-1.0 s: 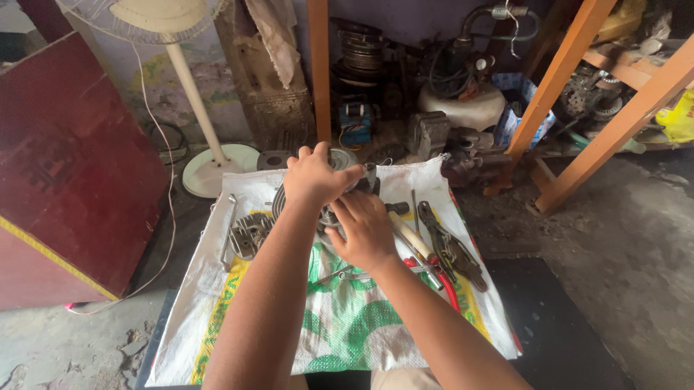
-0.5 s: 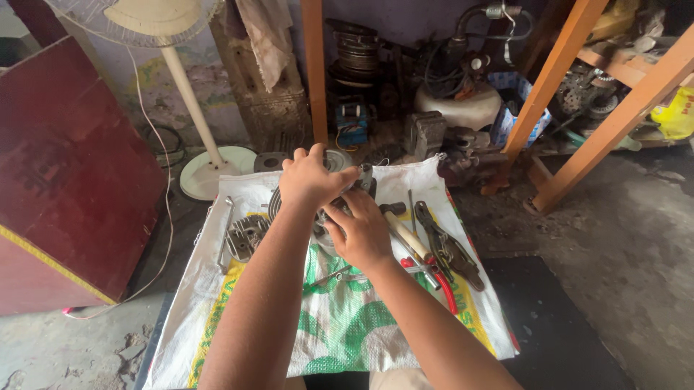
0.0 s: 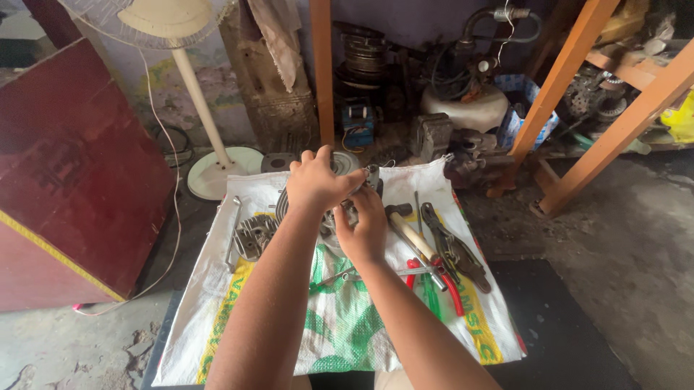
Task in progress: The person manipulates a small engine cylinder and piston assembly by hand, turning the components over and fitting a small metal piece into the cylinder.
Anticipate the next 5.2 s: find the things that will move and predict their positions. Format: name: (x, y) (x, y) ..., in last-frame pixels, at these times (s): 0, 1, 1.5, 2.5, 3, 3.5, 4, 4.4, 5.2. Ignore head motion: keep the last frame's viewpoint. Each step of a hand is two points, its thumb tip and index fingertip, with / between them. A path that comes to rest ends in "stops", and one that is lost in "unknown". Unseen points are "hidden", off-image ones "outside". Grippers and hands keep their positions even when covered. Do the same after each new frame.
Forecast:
left hand: (362, 177)/(327, 150) (360, 177)/(325, 150) (361, 176)/(326, 150) (362, 180)/(326, 153) (360, 183)/(329, 150) (361, 185)/(330, 152) (360, 188)/(331, 154) (357, 192)/(331, 154) (370, 195)/(339, 164)
right hand: (337, 205)/(345, 191) (343, 215)/(345, 192) (357, 206)/(360, 190) (405, 180)/(432, 171) (366, 207)/(362, 203) (365, 216)/(357, 210) (379, 198)/(373, 192) (390, 229)/(368, 193) (388, 224)/(370, 201)

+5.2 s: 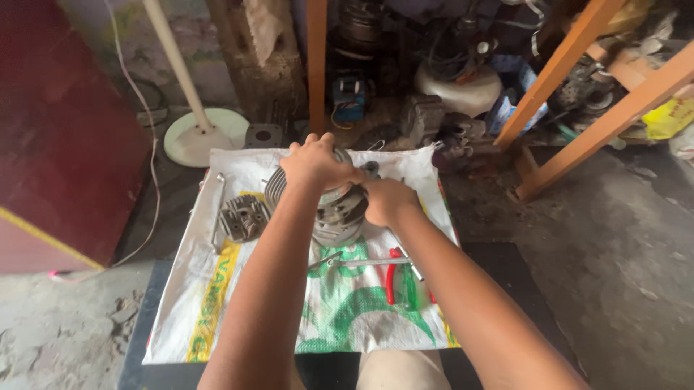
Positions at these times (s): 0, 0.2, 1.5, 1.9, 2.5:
right hand: (377, 210)/(360, 185) (374, 203)/(355, 166) (381, 210)/(362, 179) (388, 222)/(364, 181) (394, 216)/(367, 171)

